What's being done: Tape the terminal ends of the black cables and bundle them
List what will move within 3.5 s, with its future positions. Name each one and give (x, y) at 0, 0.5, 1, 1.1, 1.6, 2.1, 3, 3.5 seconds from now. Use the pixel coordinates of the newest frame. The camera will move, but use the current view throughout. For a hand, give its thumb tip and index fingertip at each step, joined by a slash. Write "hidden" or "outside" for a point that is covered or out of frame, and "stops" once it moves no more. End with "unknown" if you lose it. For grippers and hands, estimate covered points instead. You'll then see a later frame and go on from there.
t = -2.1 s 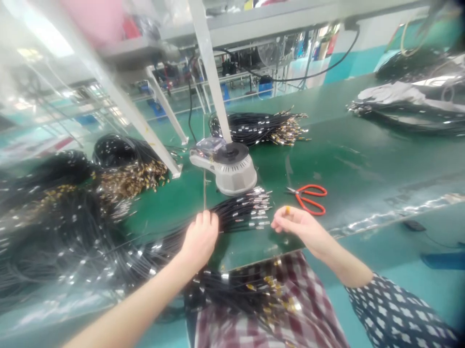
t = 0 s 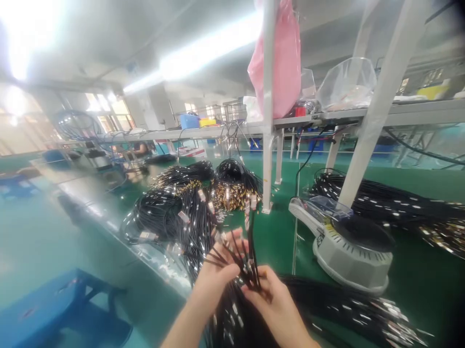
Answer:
bunch of black cables with silver connectors: (243, 276) (249, 269) (306, 287) (318, 306) (334, 322) (340, 333) outside outside
left hand: (242, 265)/(241, 234) (248, 271)/(239, 214) (310, 273)/(312, 286) (323, 298)/(324, 306) (332, 314)/(327, 328) (353, 337)/(338, 325) outside outside
right hand: (242, 287)/(249, 282) (241, 289)/(248, 279) (321, 300)/(318, 268) (352, 293)/(345, 279) (338, 302)/(346, 289) (373, 321)/(378, 315) outside outside

